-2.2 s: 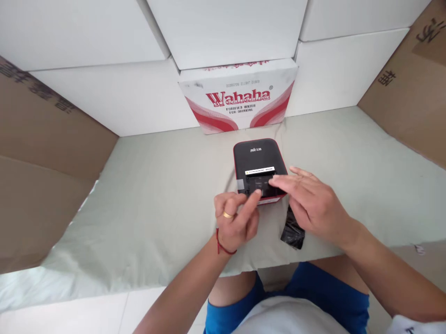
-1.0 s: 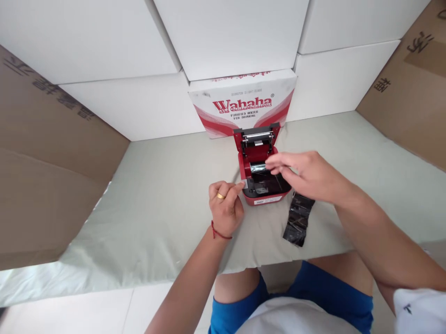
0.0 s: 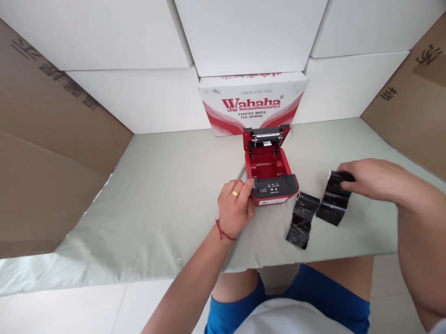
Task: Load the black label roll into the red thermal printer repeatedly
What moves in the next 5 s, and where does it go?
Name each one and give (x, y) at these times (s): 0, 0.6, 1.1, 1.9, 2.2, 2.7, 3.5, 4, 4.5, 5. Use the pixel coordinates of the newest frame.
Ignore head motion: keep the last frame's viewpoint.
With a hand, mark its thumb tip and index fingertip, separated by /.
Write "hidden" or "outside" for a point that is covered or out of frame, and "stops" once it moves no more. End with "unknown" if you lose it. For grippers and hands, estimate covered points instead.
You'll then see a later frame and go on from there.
black label roll with protruding white core: (339, 187) (335, 224) stops
black label roll with crinkled tail: (305, 212) (310, 213) (265, 171) (268, 170) (271, 184) (269, 171) (269, 171) (269, 171) (265, 176) (268, 172)
left hand: (243, 195)/(258, 181) (241, 196)/(257, 182) (251, 198)/(265, 181) (264, 207)/(282, 194) (265, 208)/(282, 195) (243, 196)/(257, 186) (244, 184)/(253, 188) (239, 191)/(255, 184) (241, 194)/(256, 181) (242, 193)/(257, 181)
right hand: (343, 180)/(342, 178) (314, 208)/(300, 203) (272, 166)/(265, 165) (275, 143)/(264, 133) (287, 180)/(281, 181) (289, 174)/(274, 171) (296, 197)/(273, 192) (329, 165)/(321, 165) (271, 168)/(265, 169) (296, 158)/(287, 162)

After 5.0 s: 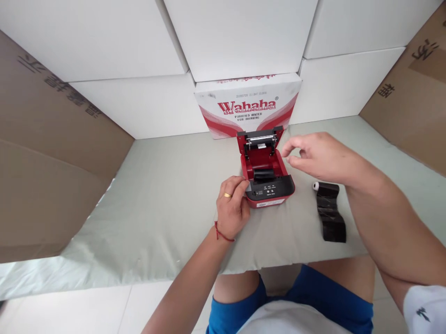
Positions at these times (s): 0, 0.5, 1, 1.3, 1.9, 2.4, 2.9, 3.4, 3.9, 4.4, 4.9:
black label roll with protruding white core: (328, 199) (328, 199) (328, 199) (328, 199) (333, 201) (274, 178) (259, 167) (259, 166) (260, 180) (259, 171) (269, 189)
black label roll with crinkled tail: (263, 173) (260, 173) (296, 167) (298, 205) (292, 217) stops
left hand: (238, 195)/(253, 183) (237, 195)/(252, 184) (236, 196)/(250, 184) (236, 196)/(251, 185) (236, 196)/(251, 186) (240, 198)/(251, 184) (255, 207)/(269, 196) (258, 209)/(272, 194) (260, 208)/(271, 195) (263, 207)/(272, 200) (262, 207)/(272, 201)
right hand: (290, 159)/(281, 163) (269, 169)/(265, 172) (303, 166)/(293, 158) (306, 196)/(298, 193) (333, 196)/(324, 190) (278, 173)/(269, 169) (266, 162)/(260, 160) (264, 159)/(259, 162) (260, 161)/(257, 166) (278, 134)/(273, 114) (290, 170)/(275, 165)

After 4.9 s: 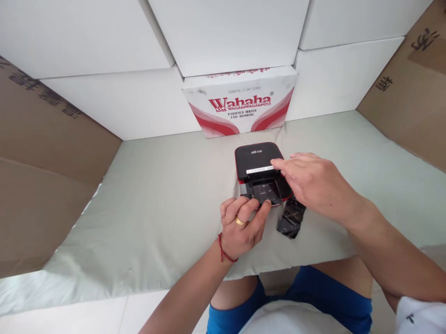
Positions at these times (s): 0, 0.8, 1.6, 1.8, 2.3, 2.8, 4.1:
black label roll with protruding white core: (266, 192) (264, 193) (263, 193) (263, 193) (257, 171) (258, 172) (335, 225)
black label roll with crinkled tail: (292, 215) (292, 215) (292, 215) (292, 215) (292, 215) (292, 215) (297, 202)
left hand: (259, 210)/(269, 204) (259, 211)/(274, 202) (241, 183)/(228, 161) (241, 183)/(225, 157) (239, 189)/(229, 167) (258, 203)/(258, 193) (256, 202)/(256, 195)
right hand: (287, 170)/(271, 166) (289, 185)/(280, 187) (288, 202)/(263, 194) (288, 203)/(265, 195) (267, 167)/(263, 167) (262, 172)/(258, 163) (301, 197)/(293, 190)

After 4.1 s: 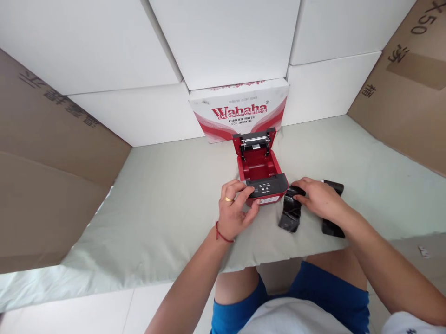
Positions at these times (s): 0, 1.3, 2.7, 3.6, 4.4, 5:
black label roll with crinkled tail: (294, 199) (256, 171) (263, 182) (261, 177) (282, 178) (298, 179)
left hand: (255, 197)/(255, 191) (276, 208)/(277, 187) (276, 196)/(272, 198) (246, 182)/(233, 156) (209, 165)/(227, 158) (236, 178)/(215, 188)
right hand: (298, 194)/(290, 188) (262, 138)/(255, 142) (280, 171)/(278, 180) (273, 185)/(277, 196) unknown

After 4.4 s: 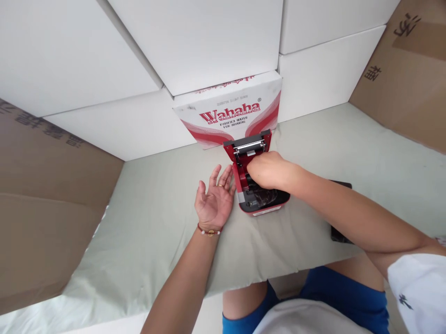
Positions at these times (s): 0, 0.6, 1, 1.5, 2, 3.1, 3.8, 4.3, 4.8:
black label roll with protruding white core: (341, 195) (341, 195) (340, 195) (302, 198) (253, 174) (265, 196) (257, 194) hidden hidden
black label roll with crinkled tail: (282, 191) (300, 189) (301, 216) stops
left hand: (202, 178)/(222, 166) (232, 189)/(212, 200) (237, 193)/(214, 200) (231, 191)/(228, 199) (265, 219)/(272, 204) (273, 225)/(284, 216) (238, 209)/(224, 193) (240, 194)/(226, 166) (243, 193)/(229, 165)

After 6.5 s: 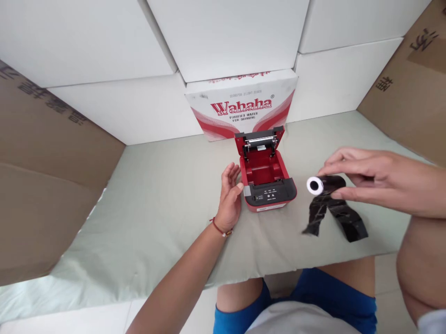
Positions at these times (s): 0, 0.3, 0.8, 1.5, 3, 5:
black label roll with protruding white core: (346, 215) (346, 215) (346, 215) (346, 215) hidden (333, 197)
black label roll with crinkled tail: (280, 190) (264, 172) (259, 171) (267, 191) hidden (297, 185)
left hand: (241, 184)/(234, 166) (257, 216)/(251, 191) (268, 211)/(278, 194) (275, 214)/(284, 198) (250, 188)/(232, 158) (245, 188)/(242, 164)

